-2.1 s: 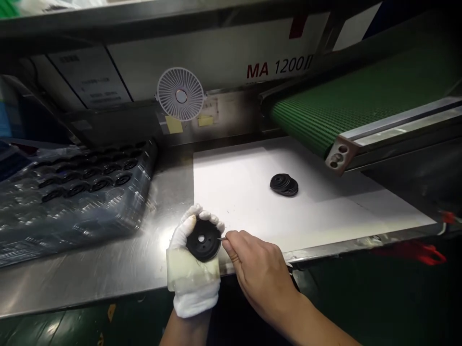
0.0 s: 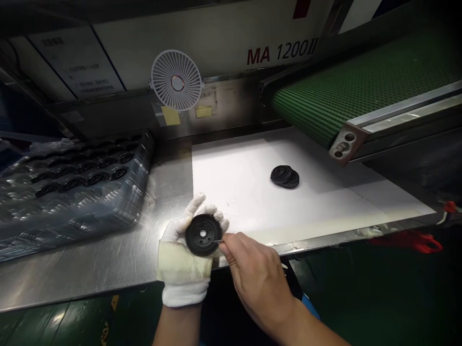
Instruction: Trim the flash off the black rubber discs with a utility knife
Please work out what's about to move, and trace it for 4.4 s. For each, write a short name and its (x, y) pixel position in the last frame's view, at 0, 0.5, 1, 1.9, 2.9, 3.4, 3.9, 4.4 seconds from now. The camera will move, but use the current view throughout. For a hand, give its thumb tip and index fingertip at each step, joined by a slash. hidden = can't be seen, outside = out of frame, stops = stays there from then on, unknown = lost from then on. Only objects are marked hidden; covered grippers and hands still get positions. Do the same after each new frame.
white utility knife: (219, 241) (216, 243) (218, 240) (216, 243) (218, 243) (213, 250) (214, 255) (230, 258)
left hand: (192, 214)/(198, 198) (189, 210)/(190, 205) (192, 214)/(199, 201) (193, 207)/(194, 203) (193, 218)/(200, 201) (194, 216)/(200, 202) (196, 208)/(197, 203) (191, 212)/(193, 203)
right hand: (222, 246)/(222, 257) (222, 245)/(222, 258) (224, 243)/(225, 256) (222, 244)/(223, 256) (226, 245)/(225, 257) (221, 251)/(221, 264) (221, 257)/(221, 272) (219, 261)/(216, 252)

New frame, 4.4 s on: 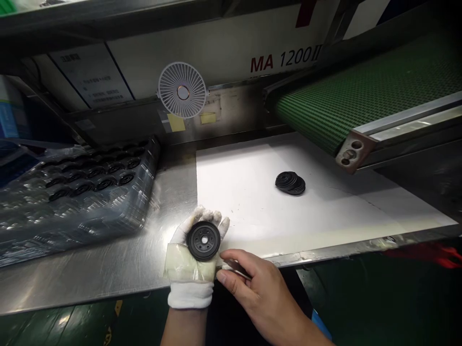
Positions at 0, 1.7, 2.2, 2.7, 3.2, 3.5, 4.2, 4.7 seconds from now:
white utility knife: (234, 268) hidden (227, 257) (232, 252) (236, 252) (231, 258) (228, 255) (230, 248)
black rubber disc: (204, 241) (172, 190) stops
black rubber disc: (286, 180) (268, 173) (206, 262) (214, 257) (218, 256) (216, 252) (212, 247) (210, 247)
left hand: (195, 219)/(197, 210) (281, 160)/(269, 154) (202, 239)/(202, 233) (209, 228)/(209, 223) (211, 228)/(212, 222) (209, 225)/(208, 220) (206, 221)/(207, 215) (203, 224)/(208, 211)

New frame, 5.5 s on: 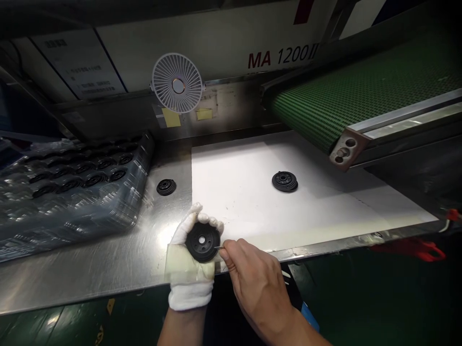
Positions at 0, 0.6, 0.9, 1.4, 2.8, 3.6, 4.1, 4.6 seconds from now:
white utility knife: (219, 248) (221, 245) (214, 253) (214, 254) (221, 245) (215, 254) (230, 280) (244, 265)
left hand: (194, 214)/(196, 209) (196, 215)/(199, 206) (195, 215)/(195, 206) (196, 216)/(195, 210) (195, 218)/(192, 210) (195, 218)/(193, 211) (187, 219)/(186, 209) (189, 223)/(188, 210)
right hand: (228, 249)/(228, 262) (229, 247)/(229, 258) (220, 256)/(221, 268) (220, 258)/(221, 268) (227, 250)/(226, 260) (221, 256)/(221, 267) (219, 285)/(234, 287) (218, 288)/(242, 273)

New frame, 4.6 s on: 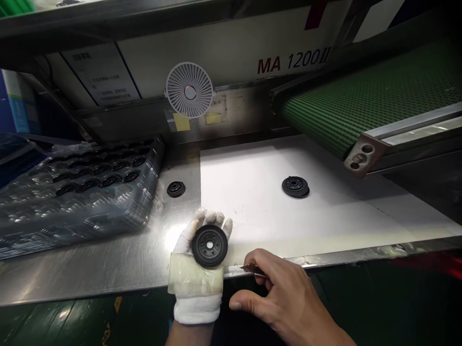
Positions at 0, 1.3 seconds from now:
white utility knife: (254, 271) (309, 244)
black rubber disc: (209, 246) (217, 273)
left hand: (199, 226)/(199, 213) (206, 235)/(224, 229)
right hand: (228, 292)/(252, 279) (271, 249)/(273, 249)

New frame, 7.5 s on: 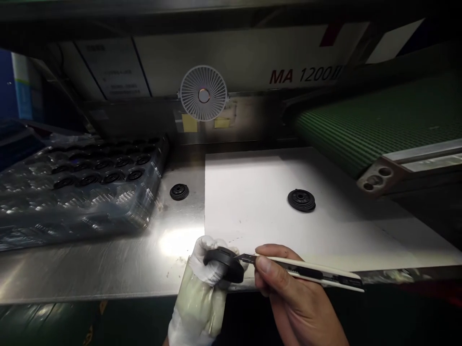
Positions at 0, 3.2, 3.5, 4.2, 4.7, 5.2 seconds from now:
white utility knife: (303, 271) hidden (249, 257) (238, 264) (231, 272) (237, 263)
black rubber disc: (224, 264) (173, 190) stops
black rubber disc: (301, 199) hidden (208, 249) (222, 265) (224, 257) (223, 259)

